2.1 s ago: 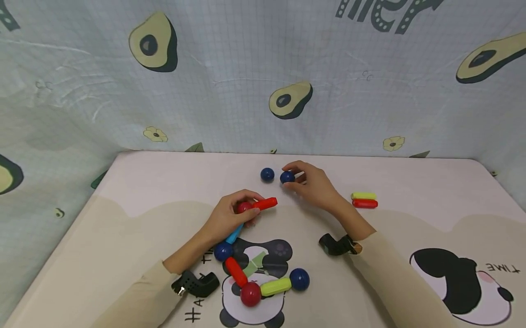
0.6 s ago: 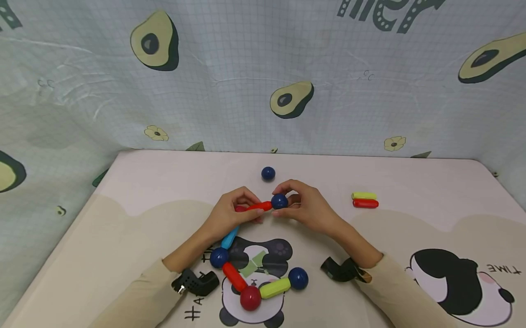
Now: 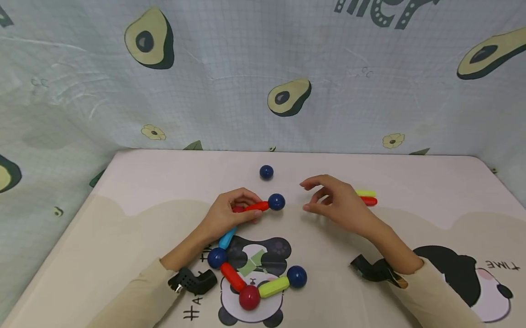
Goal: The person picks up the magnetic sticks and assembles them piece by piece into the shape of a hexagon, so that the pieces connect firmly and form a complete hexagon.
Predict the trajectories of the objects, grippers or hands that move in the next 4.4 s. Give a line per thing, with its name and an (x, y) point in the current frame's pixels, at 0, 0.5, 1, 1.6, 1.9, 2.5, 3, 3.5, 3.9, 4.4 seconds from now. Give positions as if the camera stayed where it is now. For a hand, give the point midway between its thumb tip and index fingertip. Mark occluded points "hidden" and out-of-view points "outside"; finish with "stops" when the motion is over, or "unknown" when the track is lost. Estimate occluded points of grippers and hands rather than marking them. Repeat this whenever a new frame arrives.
magnetic stick and ball assembly: (217, 258) (217, 258) (217, 258) (217, 258) (218, 258) (217, 258) (218, 258) (215, 262) (210, 270) (210, 283)
dark blue magnetic ball: (276, 201) (277, 202) (277, 203) (277, 203) (277, 203) (277, 202) (277, 202) (269, 200) (255, 200) (241, 203)
red magnetic stick: (367, 201) (367, 201) (364, 201) (366, 206) (367, 209) (321, 208) (301, 209) (290, 202) (276, 200) (262, 205)
left hand: (258, 208) (257, 208) (258, 208) (258, 208) (257, 208) (257, 208) (258, 208) (251, 204) (246, 200) (246, 206)
right hand: (300, 198) (353, 208) (363, 212) (364, 210) (363, 211) (316, 210) (295, 210) (286, 203) (272, 201) (259, 205)

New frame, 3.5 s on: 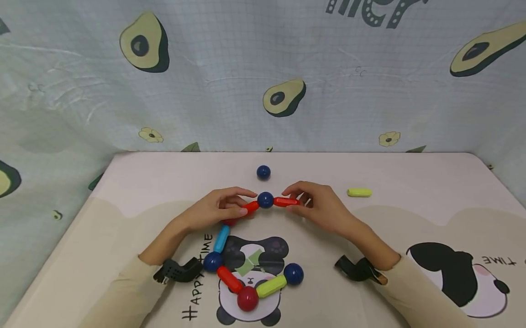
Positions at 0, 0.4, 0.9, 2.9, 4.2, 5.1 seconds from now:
magnetic stick and ball assembly: (213, 262) (208, 270) (208, 283) (214, 292) stops
dark blue magnetic ball: (265, 200) (251, 200) (238, 203) (230, 204) stops
red magnetic stick: (286, 201) (272, 200) (258, 205) (250, 204) stops
dark blue magnetic ball: (263, 172) (263, 172) (263, 172) (270, 179) (269, 197) (268, 201)
right hand: (283, 203) (269, 201) (256, 205) (262, 181) (261, 200) (284, 197)

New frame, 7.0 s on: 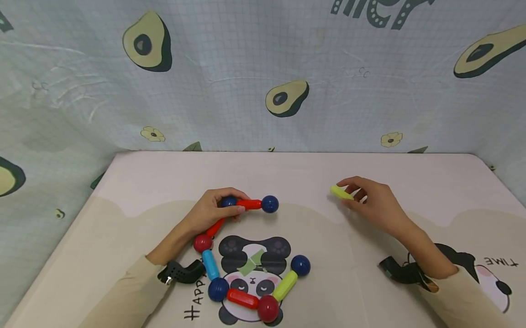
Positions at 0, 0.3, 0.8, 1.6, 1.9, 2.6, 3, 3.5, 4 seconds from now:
magnetic stick and ball assembly: (218, 290) (218, 289) (218, 290) (218, 290) (218, 289) (218, 290) (219, 290) (219, 292) (247, 279)
dark blue magnetic ball: (228, 203) (229, 203) (228, 202) (229, 203) (229, 204) (231, 207) (231, 208) (232, 209) (240, 202)
red magnetic stick: (249, 204) (249, 204) (249, 204) (249, 205) (250, 209) (250, 214) (251, 215) (251, 217) (260, 206)
dark blue magnetic ball: (270, 204) (270, 204) (270, 204) (270, 205) (270, 211) (270, 221) (271, 223) (271, 225) (280, 209)
yellow-green magnetic stick: (342, 194) (323, 201) (306, 207) (289, 213) (286, 223) (282, 237) (282, 239) (283, 242) (294, 221)
right hand: (337, 195) (318, 201) (301, 208) (283, 214) (280, 221) (273, 229) (273, 231) (272, 233) (288, 215)

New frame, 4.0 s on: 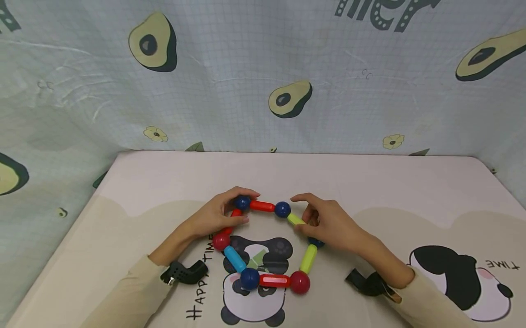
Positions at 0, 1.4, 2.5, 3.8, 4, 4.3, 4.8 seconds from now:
magnetic stick and ball assembly: (250, 279) (260, 265) (256, 273) stops
dark blue magnetic ball: (242, 202) (255, 194) (255, 195) (260, 197) stops
red magnetic stick: (262, 206) (274, 197) (274, 197) (279, 200) stops
dark blue magnetic ball: (283, 210) (293, 200) (293, 199) (297, 202) (298, 202) stops
yellow-green magnetic stick: (297, 221) (308, 213) (305, 215) (310, 218) stops
left hand: (251, 208) (243, 238) (245, 244) (249, 253) (249, 254) (248, 256) (247, 250)
right hand: (290, 216) (316, 233) (309, 236) (310, 251) stops

